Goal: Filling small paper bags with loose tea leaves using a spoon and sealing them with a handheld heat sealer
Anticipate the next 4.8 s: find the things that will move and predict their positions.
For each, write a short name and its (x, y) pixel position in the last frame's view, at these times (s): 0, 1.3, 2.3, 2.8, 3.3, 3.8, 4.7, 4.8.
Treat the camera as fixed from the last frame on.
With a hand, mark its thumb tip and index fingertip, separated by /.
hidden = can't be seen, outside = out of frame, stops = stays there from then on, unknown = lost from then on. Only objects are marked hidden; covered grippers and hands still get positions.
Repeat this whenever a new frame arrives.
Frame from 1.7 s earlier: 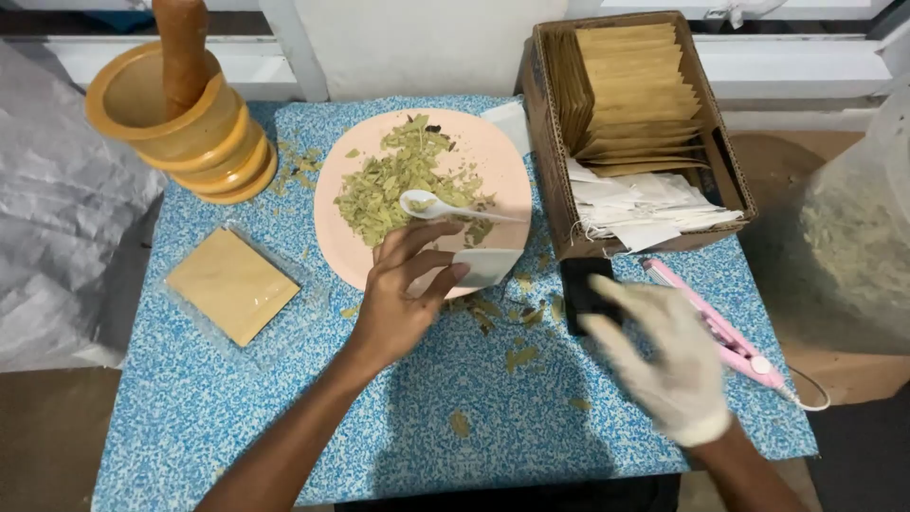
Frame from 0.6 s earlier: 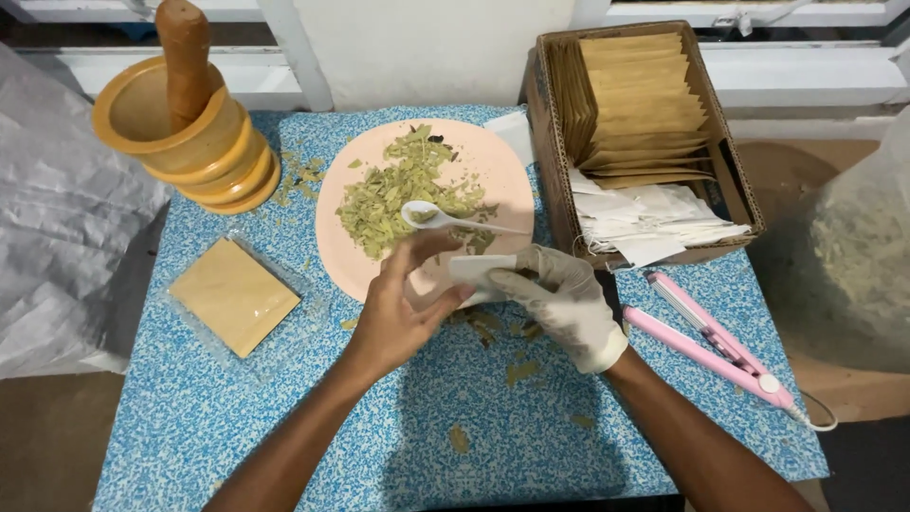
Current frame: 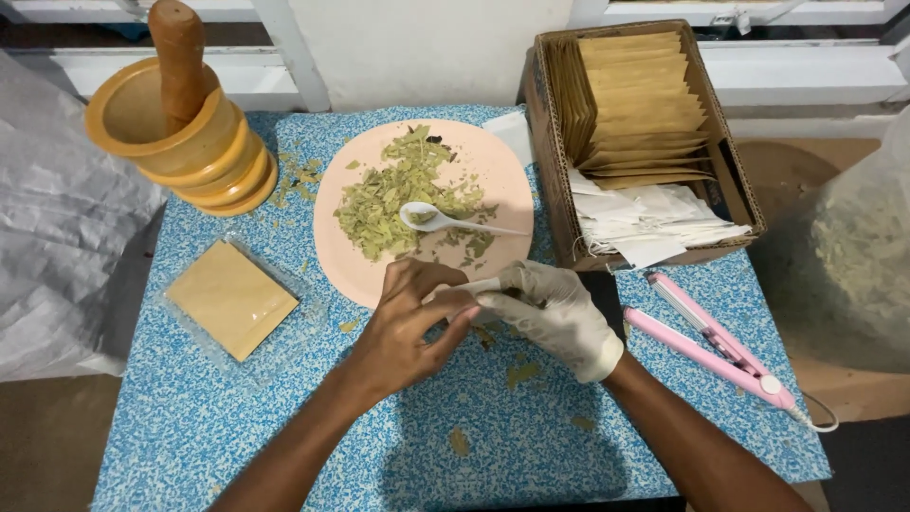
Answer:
white filled tea bag: (476, 287) (435, 222) (425, 221) (423, 220) (372, 207) (412, 250) (456, 276) (457, 274)
brown paper pouch: (230, 299) (230, 299) (244, 302) (231, 301) (327, 343) (448, 300) (465, 325) (468, 323)
left hand: (477, 314)/(476, 312) (428, 239)/(430, 242) (418, 241)/(422, 243) (415, 242)/(419, 244) (371, 219)/(368, 228) (425, 257)/(415, 255) (460, 291)/(459, 288) (459, 288)/(460, 284)
right hand: (478, 301)/(474, 284) (381, 345)/(371, 351) (407, 313)/(400, 312) (340, 342)/(331, 339) (369, 317)/(336, 306) (491, 281)/(481, 277) (490, 288)/(492, 291) (493, 289)/(494, 292)

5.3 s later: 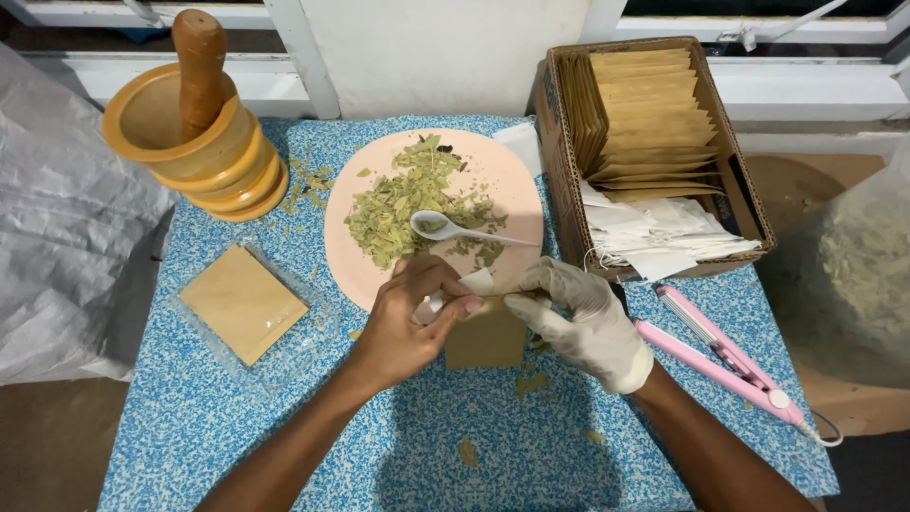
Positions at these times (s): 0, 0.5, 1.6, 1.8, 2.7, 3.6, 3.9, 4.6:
white filled tea bag: (464, 289) (463, 291) (450, 268) (441, 285) (437, 299) (442, 303) (420, 281) (397, 253)
brown paper pouch: (485, 330) (484, 327) (496, 223) (457, 233) (470, 221) (463, 231) (502, 206) (487, 234)
left hand: (473, 302)/(464, 299) (480, 305)/(472, 304) (456, 265)/(446, 268) (473, 280)/(450, 276) (461, 280)/(455, 292) (476, 290)/(463, 299) (447, 260)/(437, 269) (419, 239)/(427, 244)
right hand: (500, 301)/(502, 303) (499, 290)/(491, 293) (523, 242)/(525, 235) (470, 280)/(510, 298) (486, 266)/(494, 287) (489, 280)/(495, 267) (533, 250)/(521, 244) (532, 253)/(525, 241)

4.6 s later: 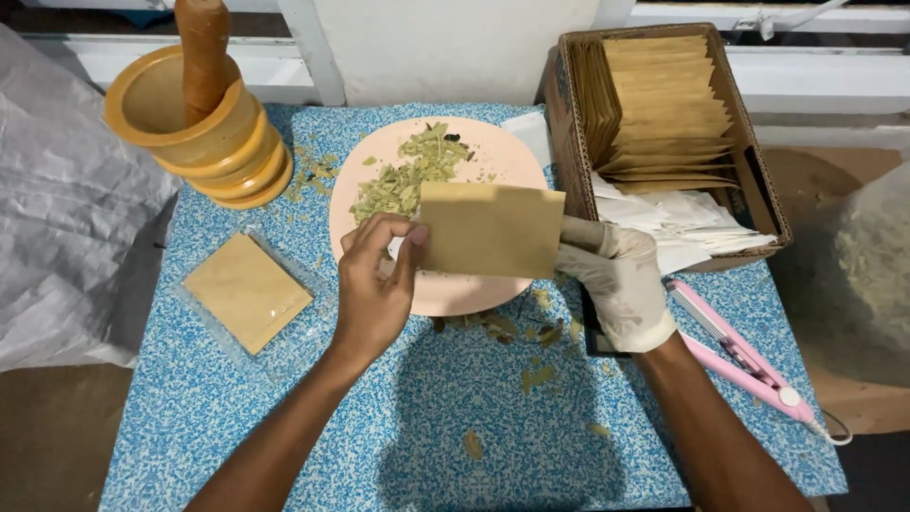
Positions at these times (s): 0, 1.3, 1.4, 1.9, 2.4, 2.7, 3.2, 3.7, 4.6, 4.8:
white filled tea bag: (397, 247) (393, 228) (394, 228) (403, 238) (415, 224) (431, 213) (431, 215) (429, 215) (418, 209) (418, 208)
brown paper pouch: (489, 229) (475, 224) (475, 222) (490, 231) (496, 236) (489, 249) (491, 252) (483, 254) (476, 252) (476, 251)
left hand: (419, 234)/(428, 239) (404, 226)/(412, 232) (403, 227)/(413, 233) (421, 235)/(429, 239) (427, 237)/(434, 242) (418, 235)/(429, 234) (418, 236)/(428, 239) (414, 234)/(424, 239) (401, 226)/(412, 233) (403, 226)/(412, 231)
right hand: (535, 249)/(529, 237) (531, 262)/(520, 243) (528, 257)/(522, 237) (526, 257)/(525, 235) (546, 239)/(541, 229) (534, 250)/(529, 237) (544, 253)/(536, 237) (551, 262)/(529, 257) (593, 262)/(528, 267) (595, 260)/(522, 264)

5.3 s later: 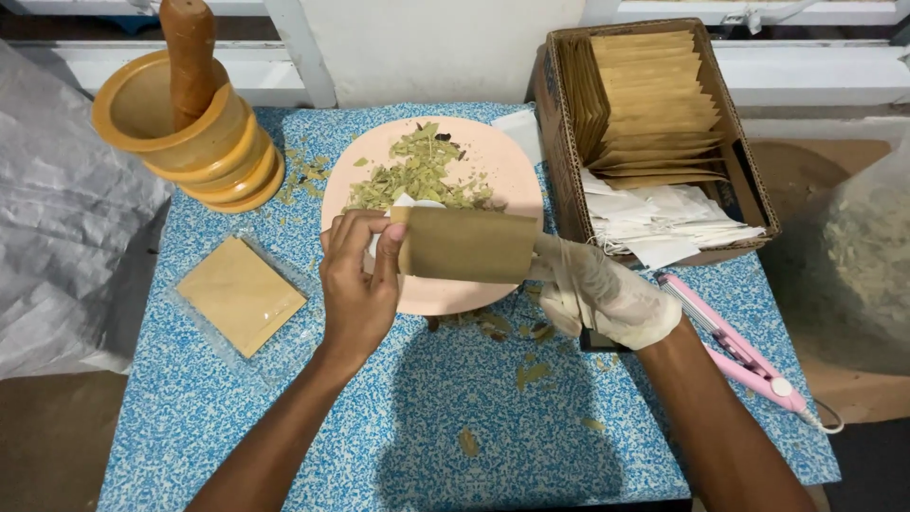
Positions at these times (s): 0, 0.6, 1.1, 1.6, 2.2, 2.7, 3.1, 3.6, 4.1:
white filled tea bag: (405, 205) (405, 218) (425, 271) (418, 277) (416, 278) (425, 279) (435, 240) (381, 196) (399, 196)
brown paper pouch: (466, 245) (497, 184) (432, 236) (419, 242) (420, 244) (434, 245) (502, 184) (484, 219) (463, 266)
left hand: (397, 226)/(400, 233) (398, 227)/(407, 236) (459, 269)/(455, 225) (465, 275)/(448, 228) (469, 279)/(444, 230) (477, 283)/(444, 227) (454, 264)/(450, 236) (443, 252)/(393, 187) (478, 300)/(408, 191)
right hand: (591, 263)/(530, 238) (557, 254)/(520, 198) (460, 351)/(458, 270) (451, 340)/(450, 264) (453, 334)/(452, 262) (464, 327)/(461, 253) (475, 290)/(479, 218) (489, 269)/(502, 231) (497, 281)/(497, 265)

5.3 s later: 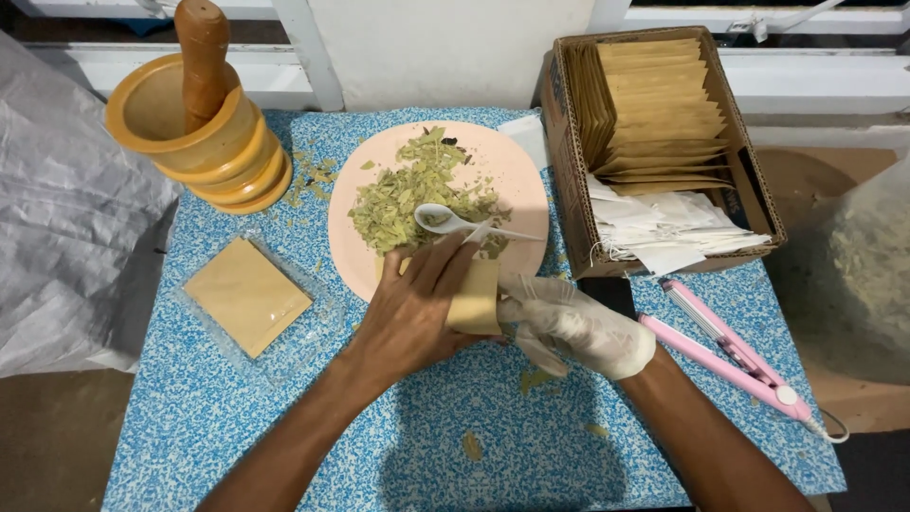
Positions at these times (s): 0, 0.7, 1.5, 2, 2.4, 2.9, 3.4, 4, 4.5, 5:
white filled tea bag: (481, 232) (482, 249) (503, 268) (539, 237) (532, 243) (511, 262) (508, 263) (507, 262) (497, 271) (509, 312)
brown paper pouch: (448, 292) (448, 299) (466, 323) (436, 273) (436, 270) (432, 267) (432, 270) (434, 272) (434, 277) (452, 298)
left hand: (490, 338)/(478, 246) (479, 323)/(484, 263) (478, 357)/(505, 290) (485, 308)/(448, 233) (487, 303)/(440, 233) (479, 303)/(434, 226) (481, 307)/(435, 228) (485, 306)/(444, 234) (472, 309)/(445, 232) (477, 334)/(471, 255)
right hand: (525, 314)/(466, 290) (540, 329)/(485, 318) (476, 279)/(476, 253) (546, 243)/(561, 229) (531, 257)/(545, 237) (499, 278)/(513, 250) (490, 283)/(504, 248) (502, 275)/(511, 243) (521, 311)/(508, 235) (559, 298)/(506, 301)

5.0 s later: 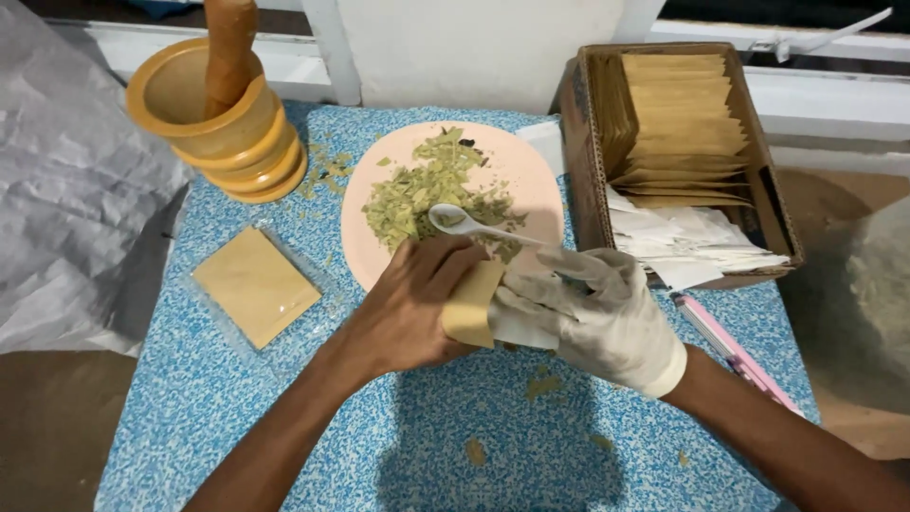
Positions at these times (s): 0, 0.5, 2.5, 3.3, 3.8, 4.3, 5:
brown paper pouch: (464, 302) (473, 319) (463, 294) (463, 275) stops
left hand: (487, 339)/(486, 258) (478, 352)/(500, 273) (493, 322)/(477, 245) (493, 303)/(461, 214) (494, 309)/(460, 214) (501, 304)/(464, 228) (503, 304)/(462, 222)
right hand: (572, 307)/(520, 307) (550, 314)/(526, 329) (554, 285)/(507, 283) (490, 273)/(491, 261) (484, 299)/(475, 236) (488, 272)/(458, 229) (506, 318)/(472, 309)

